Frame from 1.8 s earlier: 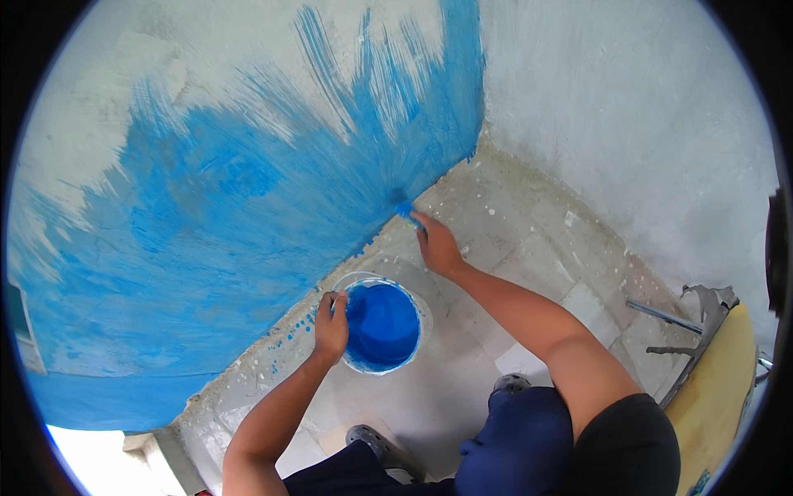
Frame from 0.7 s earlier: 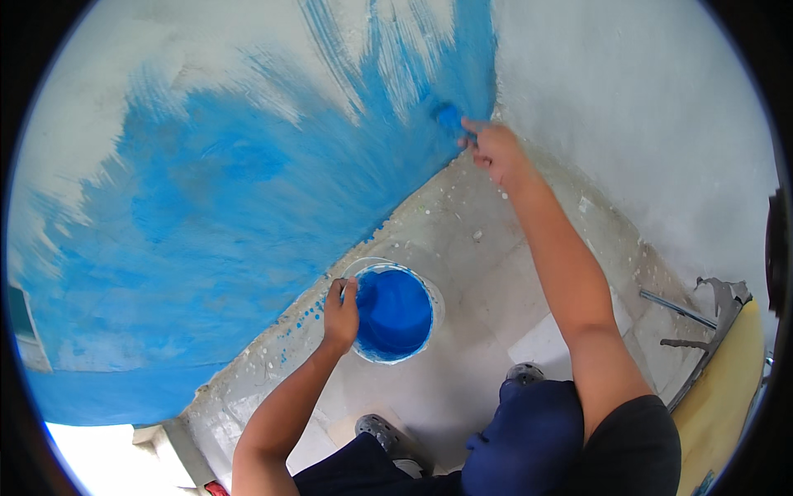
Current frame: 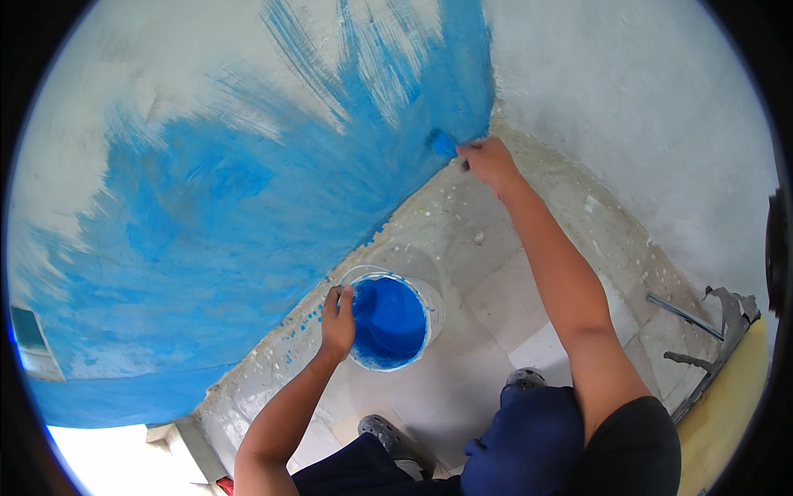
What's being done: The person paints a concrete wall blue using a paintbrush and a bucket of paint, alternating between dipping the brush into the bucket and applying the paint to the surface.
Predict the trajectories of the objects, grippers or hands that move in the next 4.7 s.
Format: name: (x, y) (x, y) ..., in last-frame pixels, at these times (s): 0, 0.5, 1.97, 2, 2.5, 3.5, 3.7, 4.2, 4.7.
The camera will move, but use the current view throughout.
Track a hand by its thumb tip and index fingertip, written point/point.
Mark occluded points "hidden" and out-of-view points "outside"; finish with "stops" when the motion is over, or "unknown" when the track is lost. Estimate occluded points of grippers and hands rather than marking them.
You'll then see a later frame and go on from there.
blue paintbrush: (447, 146) (421, 211) (429, 204) (439, 214) outside hidden hidden hidden hidden
white bucket of blue paint: (388, 321) (386, 319) (364, 323) (362, 321) (170, 448) hidden hidden hidden hidden
left hand: (346, 288)/(351, 295) (347, 290)/(349, 294) (369, 317)/(362, 294) (374, 320)/(366, 295) (147, 438)/(180, 391) unknown
right hand: (461, 149)/(459, 153) (430, 219)/(433, 226) (468, 240)/(459, 241) (476, 255)/(466, 254) unknown

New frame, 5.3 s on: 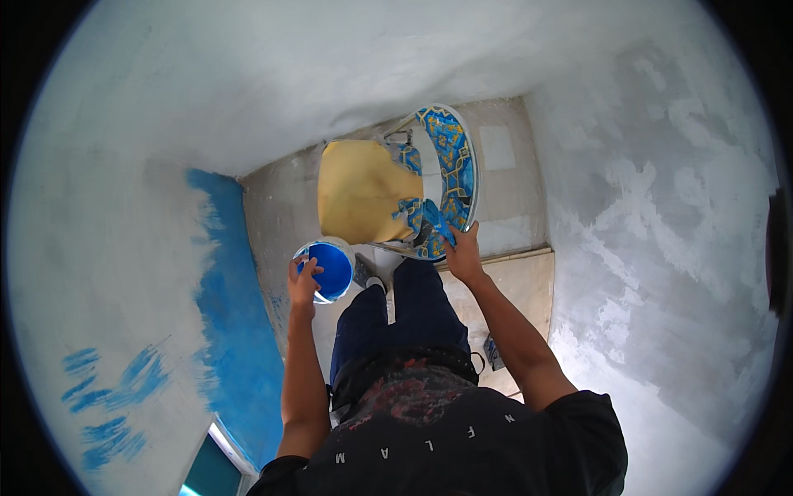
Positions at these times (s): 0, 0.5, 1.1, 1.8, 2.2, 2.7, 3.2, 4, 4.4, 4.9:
blue paintbrush: (440, 224) (447, 218) (431, 217) (451, 139) (457, 149) (444, 140) (340, 230) (264, 401) (292, 398) (285, 374)
white bucket of blue paint: (323, 270) (326, 286) (336, 286) (329, 276) (314, 277) (321, 300) (314, 335) (310, 448) (330, 441) (306, 380)
folding chair with yellow seat and blue patterned back: (399, 190) (401, 195) (392, 191) (394, 190) (395, 191) (393, 188) (428, 267) stops
left hand: (313, 259)/(309, 257) (325, 276)/(318, 271) (327, 272)/(321, 268) (315, 271)/(307, 266) (305, 275)/(297, 271) (307, 296)/(300, 294) (291, 350)/(284, 341) (289, 448)/(288, 441) (316, 443)/(313, 438) (313, 402)/(311, 400)
right hand: (445, 238)/(446, 228) (454, 235)/(456, 222) (438, 233)/(439, 221) (456, 154)/(458, 144) (463, 165)/(464, 147) (460, 160)/(457, 142) (361, 234)/(361, 228) (283, 403)/(282, 390) (313, 397)/(305, 387) (290, 362)/(283, 360)

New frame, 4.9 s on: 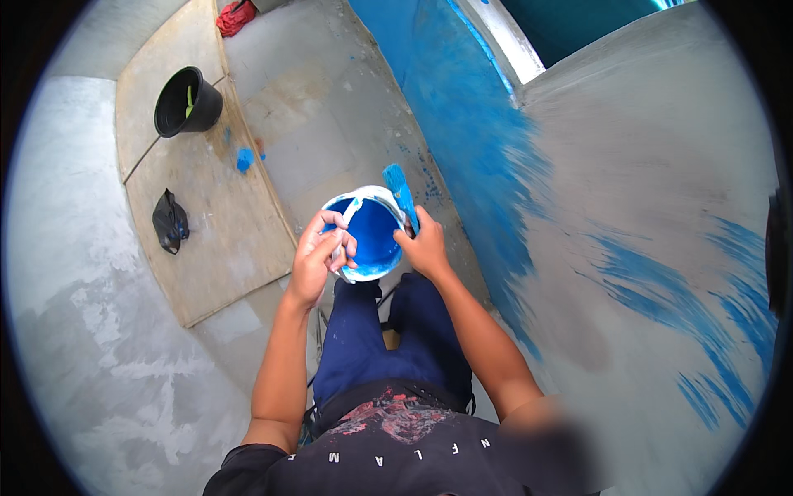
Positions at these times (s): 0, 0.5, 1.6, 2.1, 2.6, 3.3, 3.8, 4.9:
blue paintbrush: (404, 197) (418, 203) (473, 307) (482, 323) (457, 340) (453, 337) (473, 354) (501, 318)
white bucket of blue paint: (364, 234) (381, 237) (417, 324) (434, 330) (439, 341) (439, 337) (446, 339) (431, 313)
left hand: (339, 230)/(345, 226) (371, 244)/(371, 231) (381, 297)/(380, 282) (413, 312)/(414, 285) (421, 322)/(425, 297) (419, 318)/(422, 295) (434, 319)/(440, 302) (409, 302)/(414, 276)
right hand: (398, 230)/(410, 225) (413, 230)/(421, 225) (459, 328)/(469, 323) (474, 343)/(483, 335) (465, 352)/(468, 343) (463, 346)/(466, 338) (484, 375)/(487, 363) (496, 320)/(496, 317)

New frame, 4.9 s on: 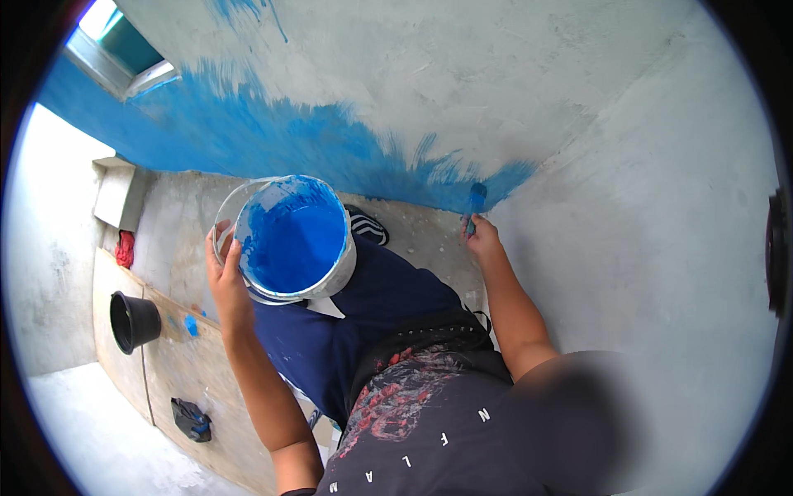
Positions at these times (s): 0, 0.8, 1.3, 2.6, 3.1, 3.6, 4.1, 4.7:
blue paintbrush: (475, 206) (480, 190) (478, 196) (469, 197) (478, 194) (540, 149) (519, 167) (526, 178)
white bucket of blue paint: (296, 241) (297, 242) (314, 218) (377, 221) (381, 234) stops
left hand: (235, 242)/(223, 220) (233, 230)/(233, 206) (267, 161)/(282, 147) (386, 213)/(386, 217) (392, 218)/(384, 222) (397, 216)/(390, 221) (391, 215)/(385, 223) (395, 208)/(389, 220)
right hand: (472, 213)/(470, 211) (478, 203)/(476, 202) (479, 211)/(475, 210) (467, 221)/(468, 213) (477, 211)/(476, 205) (528, 185)/(544, 162) (520, 198)/(527, 171) (528, 207)/(533, 182)

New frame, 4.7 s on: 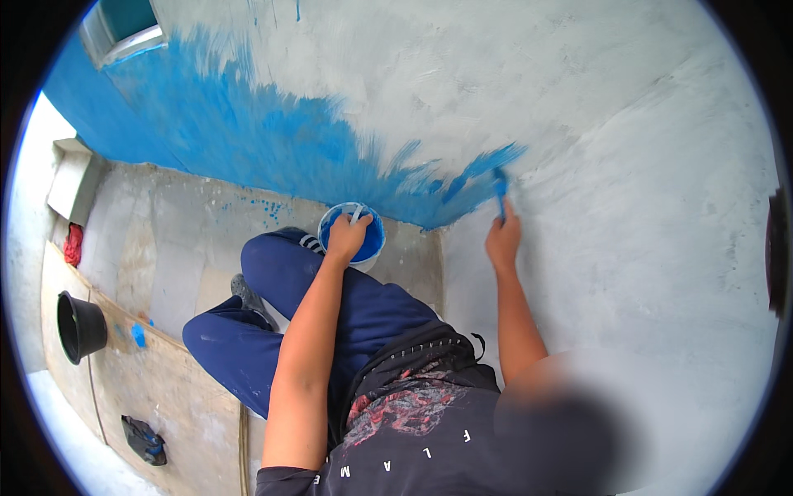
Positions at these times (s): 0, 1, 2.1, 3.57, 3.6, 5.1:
blue paintbrush: (501, 191) (430, 228) (481, 161) (489, 136) (479, 144) (484, 193)
right hand: (501, 218)/(507, 195) (433, 239)/(427, 234) (480, 192)/(483, 176) (481, 167)/(492, 147) (476, 173)/(487, 153) (491, 200)/(483, 202)

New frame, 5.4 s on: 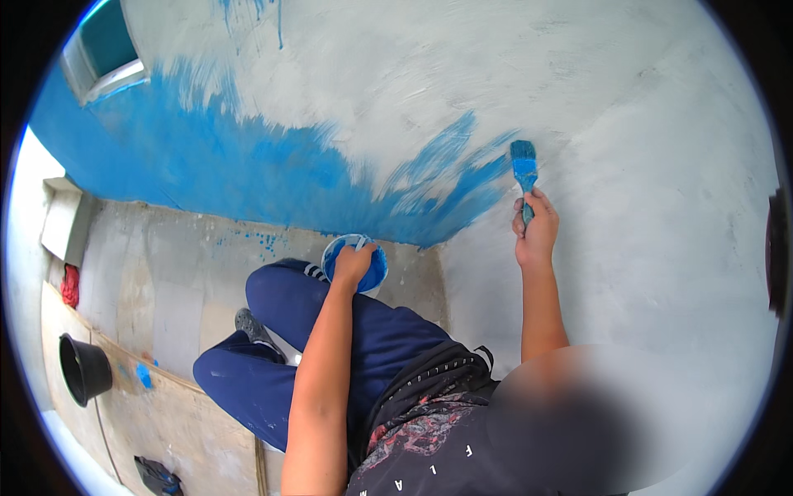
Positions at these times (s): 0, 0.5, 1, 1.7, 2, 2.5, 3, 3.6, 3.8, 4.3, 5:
blue paintbrush: (525, 174) (506, 194) (534, 172) (415, 255) (420, 237) (445, 209) (536, 141) (494, 202) (543, 143) (534, 147) (592, 151)
left hand: (369, 243)/(361, 256) (374, 240)/(365, 253) (377, 241)/(366, 252) (375, 241)/(365, 258) (376, 241)/(364, 260) (376, 239)/(365, 257) (376, 236)/(366, 254) (377, 233)/(367, 250) (379, 235)/(360, 246) (374, 234)/(364, 250) (387, 237)/(370, 251)
right hand: (528, 197)/(522, 187) (494, 221)/(509, 202) (540, 188)/(546, 176) (422, 258)/(415, 260) (424, 246)/(418, 246) (454, 216)/(452, 220) (534, 175)/(544, 154) (506, 213)/(505, 197) (556, 163)/(555, 146) (523, 180)/(534, 159) (586, 172)/(593, 161)

